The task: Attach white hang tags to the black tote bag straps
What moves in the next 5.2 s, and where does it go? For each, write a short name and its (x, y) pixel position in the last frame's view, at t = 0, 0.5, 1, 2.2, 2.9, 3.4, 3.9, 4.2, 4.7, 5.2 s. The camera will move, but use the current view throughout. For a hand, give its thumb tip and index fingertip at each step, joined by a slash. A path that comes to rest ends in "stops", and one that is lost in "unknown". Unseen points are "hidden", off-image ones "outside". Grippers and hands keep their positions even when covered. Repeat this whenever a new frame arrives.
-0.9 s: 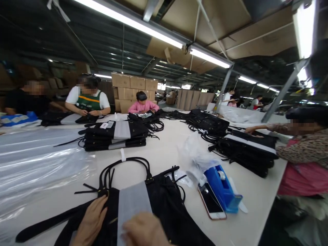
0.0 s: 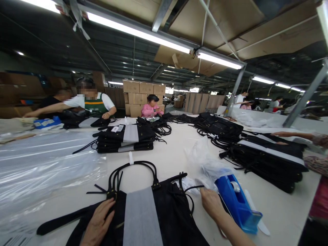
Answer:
white hang tag with red print: hidden (166, 188) (120, 208) (129, 219) (126, 229) (138, 226) hidden hidden hidden (126, 228)
left hand: (113, 211)/(115, 202) (109, 209)/(115, 204) (115, 216)/(117, 202) (108, 211)/(110, 203) (105, 206)/(107, 207) (119, 214)/(114, 216) (113, 210)/(111, 209) (100, 198)/(107, 194) (111, 198)/(116, 193) (110, 199)/(119, 194)
right hand: (208, 193)/(201, 192) (169, 189)/(168, 187) (117, 209)/(123, 204) (128, 221)/(135, 216) unknown

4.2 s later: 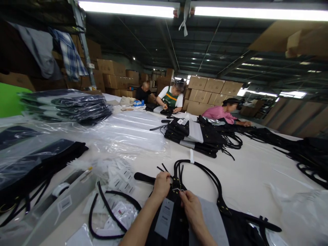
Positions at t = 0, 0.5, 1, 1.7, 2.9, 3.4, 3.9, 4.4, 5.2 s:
white hang tag with red print: hidden hidden (186, 227) (188, 228) (177, 207) (176, 209) (175, 199) (173, 196) (171, 193)
left hand: (168, 180)/(172, 179) (173, 184)/(177, 183) (174, 186)/(181, 186) (176, 186)/(179, 187) (165, 180)/(167, 181) (167, 182)/(168, 182) (169, 183)/(169, 181) (170, 194)/(167, 192) (178, 213)/(177, 201)
right hand: (181, 190)/(181, 201) (181, 186)/(179, 194) (181, 187)/(179, 194) (181, 186)/(180, 193) (173, 180)/(169, 179) (172, 182)/(169, 182) (177, 199)/(180, 195) (176, 200)/(178, 199) (170, 193)/(172, 196)

